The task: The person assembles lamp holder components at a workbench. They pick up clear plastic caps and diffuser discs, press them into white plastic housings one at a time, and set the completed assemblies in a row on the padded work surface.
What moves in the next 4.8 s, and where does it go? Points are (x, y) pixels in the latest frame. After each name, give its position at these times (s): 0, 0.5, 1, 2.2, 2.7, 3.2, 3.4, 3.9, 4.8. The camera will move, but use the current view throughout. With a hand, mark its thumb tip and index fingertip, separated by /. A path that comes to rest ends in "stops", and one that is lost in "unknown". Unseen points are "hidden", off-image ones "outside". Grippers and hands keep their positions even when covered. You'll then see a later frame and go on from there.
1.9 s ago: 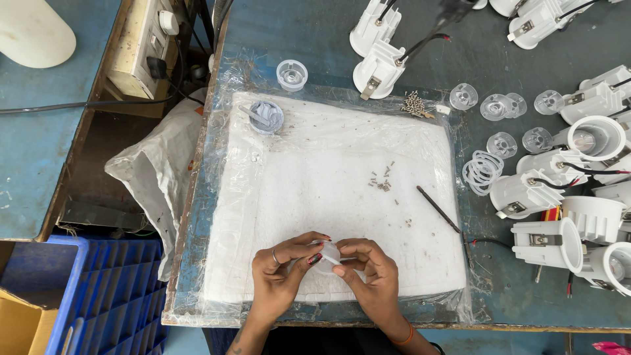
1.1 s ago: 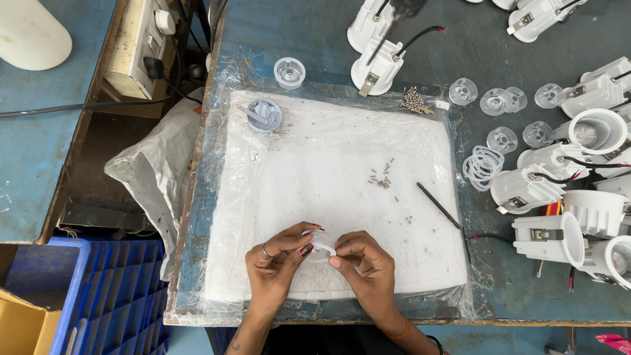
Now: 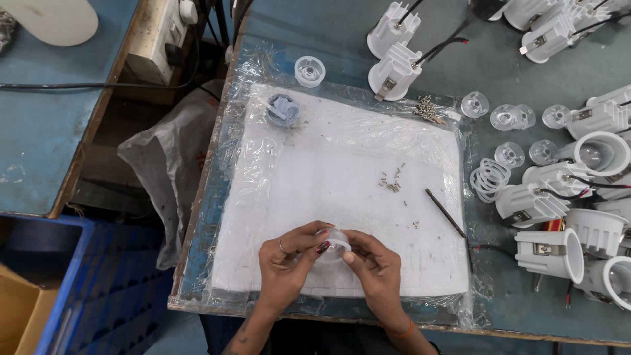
clear plastic lens cap with white rim: (334, 245) (347, 245) (349, 238) (345, 237) (343, 242) (348, 243) (350, 243) (348, 241) (344, 244)
left hand: (321, 247)/(326, 236) (337, 248)/(342, 236) (336, 244)/(337, 214) (333, 255)/(335, 218) (327, 258)/(334, 221) (335, 265)/(337, 223) (334, 263)/(336, 222) (332, 257)/(336, 222) (330, 260)/(334, 227)
right hand: (345, 255)/(344, 232) (359, 250)/(351, 234) (366, 244)/(359, 226) (362, 244)/(355, 227) (359, 252)/(355, 232) (366, 251)/(358, 231) (369, 249)/(358, 230) (366, 249)/(358, 231) (361, 254)/(357, 234)

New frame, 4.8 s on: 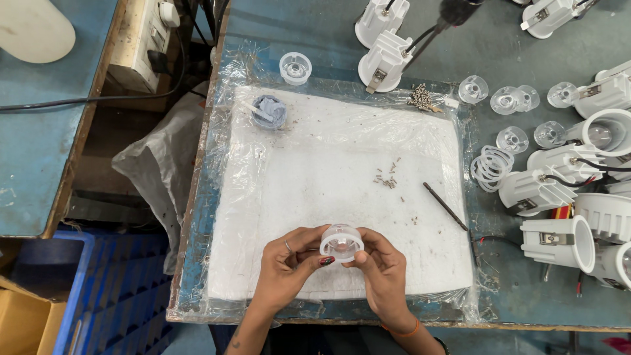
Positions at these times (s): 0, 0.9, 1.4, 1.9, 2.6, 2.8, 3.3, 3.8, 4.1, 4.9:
clear plastic lens cap with white rim: (341, 243) (342, 238) (340, 246) (343, 253) (338, 255) (338, 255) (335, 254) (333, 254) (333, 257) (328, 256)
left hand: (327, 259)/(329, 227) (342, 263)/(332, 240) (323, 247)/(331, 238) (329, 248)/(342, 243) (342, 265)/(343, 242) (339, 263)/(341, 237) (333, 258)/(337, 238) (328, 251)/(334, 235) (329, 264)/(336, 238) (314, 249)/(325, 230)
right hand: (358, 252)/(354, 232) (363, 239)/(342, 241) (349, 260)/(343, 260) (348, 267)/(350, 252) (350, 260)/(350, 253) (349, 262)/(349, 257) (347, 261)/(346, 257) (343, 255)/(337, 232) (347, 255)/(337, 244) (347, 251)/(334, 236)

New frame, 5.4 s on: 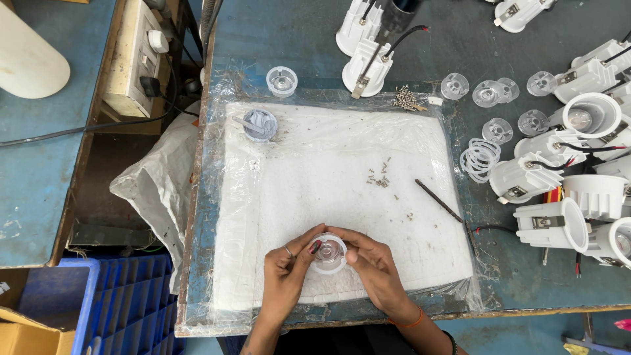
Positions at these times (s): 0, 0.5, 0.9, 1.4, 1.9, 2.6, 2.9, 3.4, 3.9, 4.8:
clear plastic lens cap with white rim: (327, 252) (329, 250) (330, 243) (312, 250) (397, 181) (301, 100) (323, 84) (331, 85) stops
clear plastic lens cap: (455, 86) (455, 86) (455, 86) (455, 86) (455, 86) (455, 86) (455, 86) (455, 86) (455, 86) (426, 93)
translucent white plastic ring: hidden hidden hidden hidden hidden hidden hidden hidden (459, 154) (424, 113)
left hand: (315, 248)/(320, 228) (317, 246)/(323, 230) (318, 262)/(318, 227) (307, 254)/(307, 219) (305, 242)/(311, 227) (314, 230)/(322, 216) (322, 213)/(328, 207) (340, 221)/(340, 206) (332, 226)/(331, 203) (336, 225)/(320, 190)
right hand: (350, 252)/(333, 234) (346, 251)/(336, 230) (341, 253)/(332, 228) (326, 249)/(315, 230) (397, 188)/(396, 169) (302, 96)/(298, 81) (322, 79)/(324, 69) (451, 117)/(453, 110) (460, 148)/(455, 141) (431, 110)/(425, 103)

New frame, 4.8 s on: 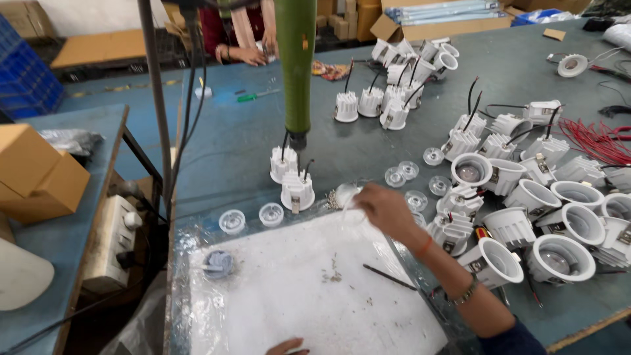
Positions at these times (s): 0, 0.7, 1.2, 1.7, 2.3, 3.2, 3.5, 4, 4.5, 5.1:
clear plastic lens cap: (346, 195) outside outside outside outside stops
translucent white plastic ring: (353, 208) (327, 350) (355, 338) (353, 341) (357, 336) (353, 352) outside outside stops
left hand: (320, 334)/(299, 302) outside/(314, 342) outside/(313, 332) (320, 340)/(321, 325) outside/(308, 339) outside outside outside outside (308, 353)/outside
right hand: (358, 204)/(351, 200) outside/(332, 345) (356, 336)/(353, 322) outside/(346, 342) (369, 326)/(361, 310) (366, 338)/(366, 330) (341, 349)/(340, 341) (325, 346)/(319, 338) (324, 337)/(317, 335) (327, 338)/(322, 330)

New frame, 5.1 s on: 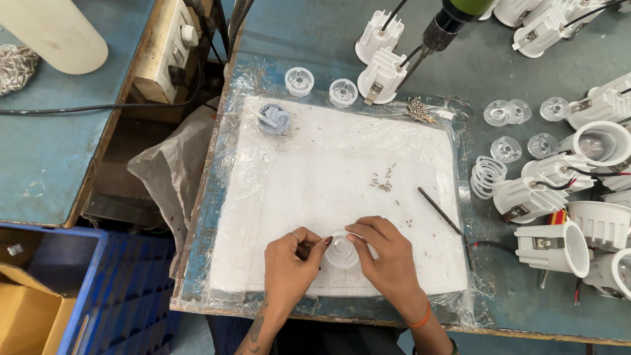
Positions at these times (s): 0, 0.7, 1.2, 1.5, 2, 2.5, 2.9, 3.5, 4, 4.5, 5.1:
clear plastic lens cap: (341, 248) (341, 248) (341, 248) (343, 252) (344, 260) (343, 266) (341, 266) (335, 254) (339, 255) (337, 255) (333, 253)
translucent white plastic ring: (341, 249) (341, 251) (345, 252) (344, 255) (344, 258) (342, 275) (340, 276) (335, 262) (340, 264) (338, 260) (333, 258)
left hand: (327, 239)/(322, 246) (325, 247)/(319, 257) (331, 249)/(324, 247) (329, 254)/(331, 243) (331, 260)/(334, 246) (326, 280)/(335, 254) (324, 280)/(332, 254) (317, 269)/(321, 244) (324, 273)/(327, 249) (325, 274)/(326, 246) (316, 269)/(319, 243)
right hand: (351, 236)/(349, 227) (352, 247)/(355, 238) (356, 245)/(355, 237) (354, 248)/(353, 238) (353, 259)/(356, 251) (354, 282)/(351, 258) (352, 278)/(346, 257) (353, 280)/(347, 245) (351, 271)/(347, 247) (346, 273)/(344, 246) (342, 272)/(340, 242)

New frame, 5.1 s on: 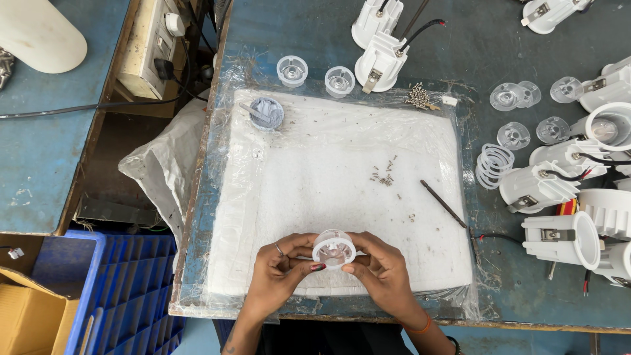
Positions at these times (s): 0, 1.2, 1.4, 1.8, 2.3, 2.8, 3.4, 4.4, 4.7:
clear plastic lens cap: (333, 248) (246, 155) (247, 152) (254, 158) stops
translucent white plastic ring: (334, 252) (246, 155) (247, 152) (254, 158) stops
clear plastic lens cap: (513, 136) (513, 136) (503, 129) (468, 121) (356, 222) stops
translucent white plastic rings: hidden hidden hidden hidden hidden (487, 150) (375, 175) (343, 210) (343, 207)
left hand: (317, 264)/(319, 237) (240, 175)/(225, 164) (243, 175)/(227, 163) (243, 177)/(228, 162) (248, 188)/(242, 174) (250, 183)/(246, 169) (312, 191)/(312, 177) (325, 215)/(330, 209) (323, 214)/(327, 209)
right hand: (344, 266)/(341, 235) (465, 160)/(466, 145) (483, 139)/(485, 128) (458, 149)/(448, 126) (434, 168)/(432, 154) (494, 157)/(497, 150) (389, 172)/(384, 163) (347, 229)/(346, 177) (360, 208)/(358, 177)

